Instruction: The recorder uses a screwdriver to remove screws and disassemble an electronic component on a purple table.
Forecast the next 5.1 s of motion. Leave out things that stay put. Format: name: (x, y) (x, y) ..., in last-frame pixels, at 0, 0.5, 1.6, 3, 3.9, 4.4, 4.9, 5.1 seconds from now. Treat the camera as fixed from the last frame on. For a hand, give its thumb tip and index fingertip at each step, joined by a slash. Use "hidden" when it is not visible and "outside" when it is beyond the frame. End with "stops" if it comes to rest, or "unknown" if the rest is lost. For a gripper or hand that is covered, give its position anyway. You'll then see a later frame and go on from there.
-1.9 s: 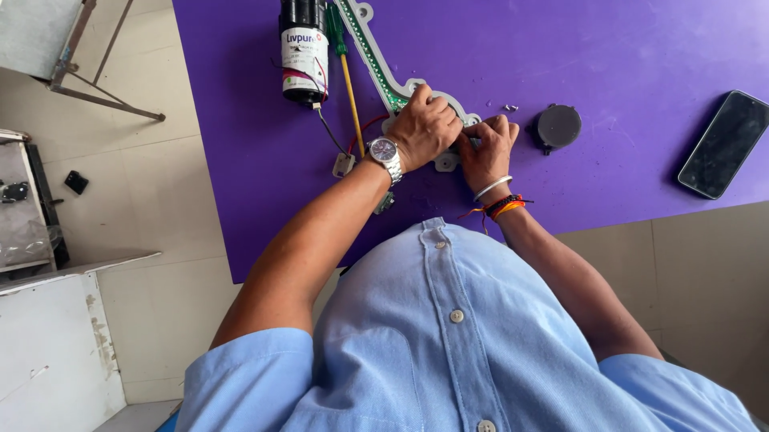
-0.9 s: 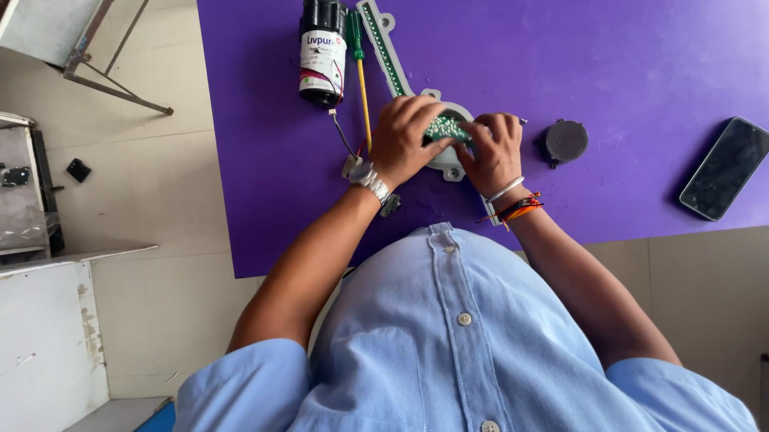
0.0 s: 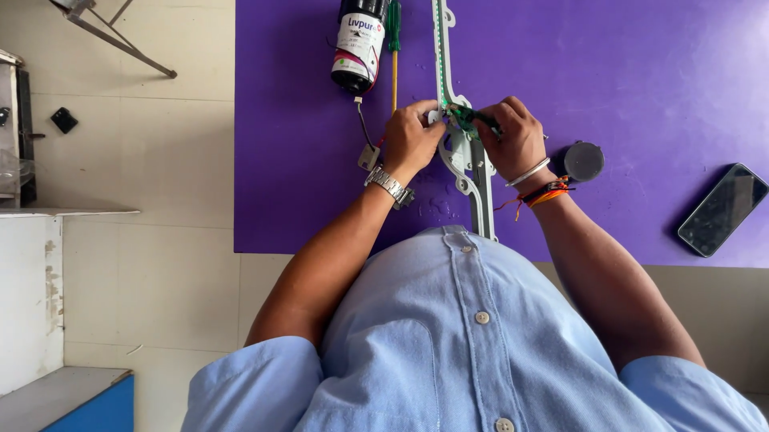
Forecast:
grey plastic housing with LED strips: (463, 150) (462, 157) (458, 159) (454, 164) (455, 171) (459, 169) stops
green circuit board with wires: (471, 118) (472, 131) (463, 130) (478, 122) (489, 147) (486, 127) (481, 107) (478, 112)
left hand: (443, 119)/(440, 106) (453, 125)/(450, 111) (448, 129)/(447, 118) (430, 140)/(428, 135) (461, 155)/(458, 135) (458, 135)/(456, 125) (447, 135)/(441, 128) (448, 188)/(431, 212)
right hand: (479, 123)/(482, 116) (479, 138)/(485, 138) (463, 140)/(459, 112) (476, 129)/(469, 100) (486, 123)/(479, 95) (490, 107)/(485, 106) (483, 121)/(471, 106) (480, 123)/(475, 105)

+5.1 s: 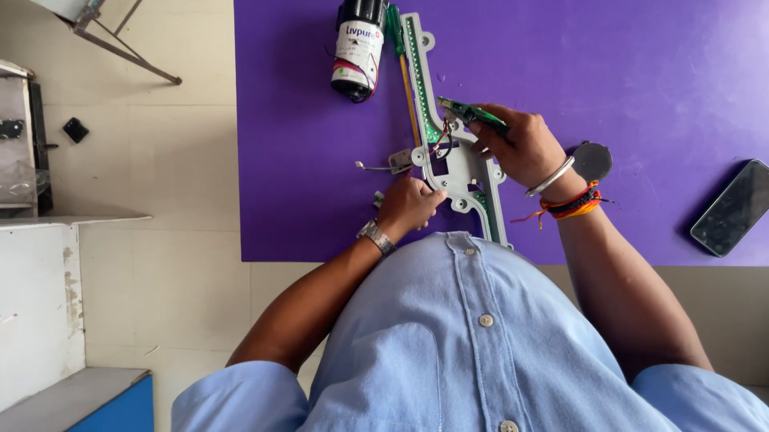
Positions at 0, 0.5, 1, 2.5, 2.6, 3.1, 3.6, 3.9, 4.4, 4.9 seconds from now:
green circuit board with wires: (473, 115) (486, 116) (546, 99) (688, 34) (653, 62) (649, 74) (570, 106) (504, 62) (587, 38) (592, 64)
left hand: (446, 191)/(430, 214) (436, 172)/(433, 181) (438, 172)/(427, 171) (436, 180)/(430, 168) (434, 178)/(426, 167) (433, 179)/(426, 167) (431, 176)/(432, 146) stops
right hand: (476, 126)/(470, 109) (490, 130)/(481, 113) (544, 113)/(540, 102) (670, 42)/(664, 48) (653, 74)/(643, 74) (626, 101)/(613, 94) (565, 121)/(548, 110) (506, 79)/(493, 79) (578, 52)/(560, 47) (583, 75)/(566, 69)

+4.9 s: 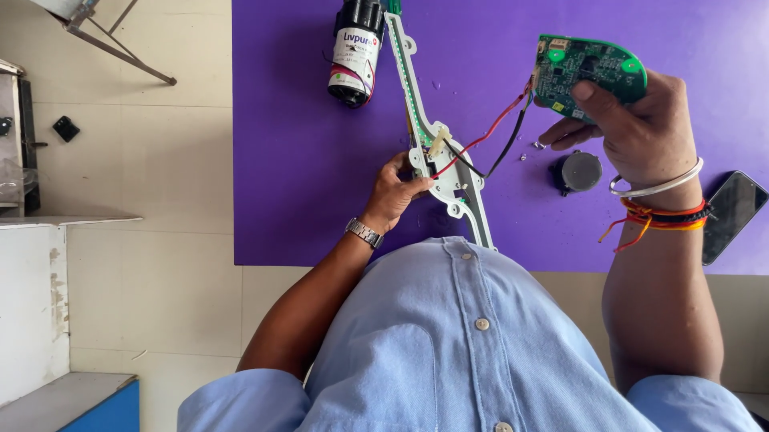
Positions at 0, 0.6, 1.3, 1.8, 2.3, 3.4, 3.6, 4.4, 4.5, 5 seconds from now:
grey plastic housing with LED strips: (447, 172) (447, 169) (452, 162) (443, 171) (442, 160) (435, 157) stops
green circuit board with wires: (586, 76) (575, 91) (537, 124) (469, 128) (507, 110) (555, 220) (552, 212) (547, 211) (547, 211) (530, 209)
left hand: (430, 180)/(426, 157) (414, 177)/(408, 150) (414, 164)/(385, 159) (406, 156)/(406, 157) (404, 155)/(401, 152) (396, 155)/(391, 141) (397, 153)/(392, 140) (405, 157)/(397, 156) (407, 156)/(401, 154) (419, 154)/(398, 144)
right hand: (578, 87)/(561, 80) (569, 101)/(553, 98) (536, 134)/(520, 133) (473, 144)/(460, 142) (505, 125)/(486, 116) (552, 216)/(550, 221) (553, 226)/(576, 239) (424, 176)/(418, 153) (432, 172)/(421, 145) (504, 218)/(516, 171)

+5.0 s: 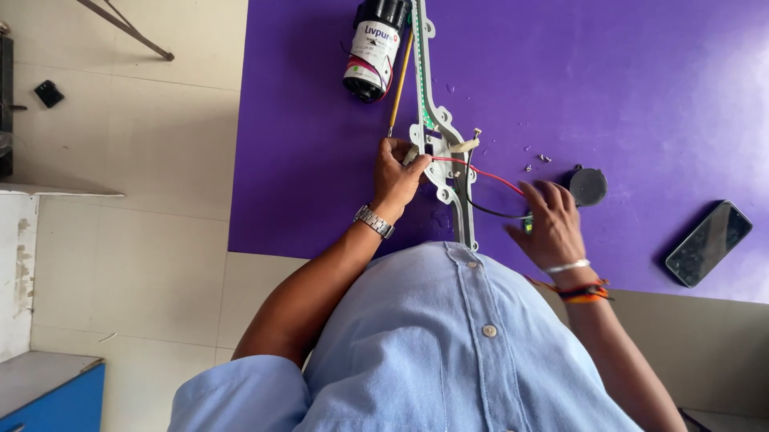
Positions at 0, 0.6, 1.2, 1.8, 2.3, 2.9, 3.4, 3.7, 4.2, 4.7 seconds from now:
green circuit board with wires: (536, 220) (607, 111) (491, 74) (528, 87) stops
left hand: (429, 155)/(408, 144) (427, 158)/(412, 143) (428, 162)/(411, 145) (433, 161)/(413, 146) (430, 155)/(413, 147) (415, 155)/(416, 163) (422, 161)/(410, 151) (425, 164)/(417, 151) (425, 166)/(417, 148) (437, 166)/(429, 147)
right hand: (507, 227)/(524, 181) (543, 136)/(544, 135) (488, 113)/(478, 109) (483, 142)/(470, 125) (435, 167)/(436, 159) (439, 168)/(434, 158) (436, 162)/(439, 151) (437, 166)/(436, 156) (428, 168)/(438, 157) (449, 160)/(452, 143)

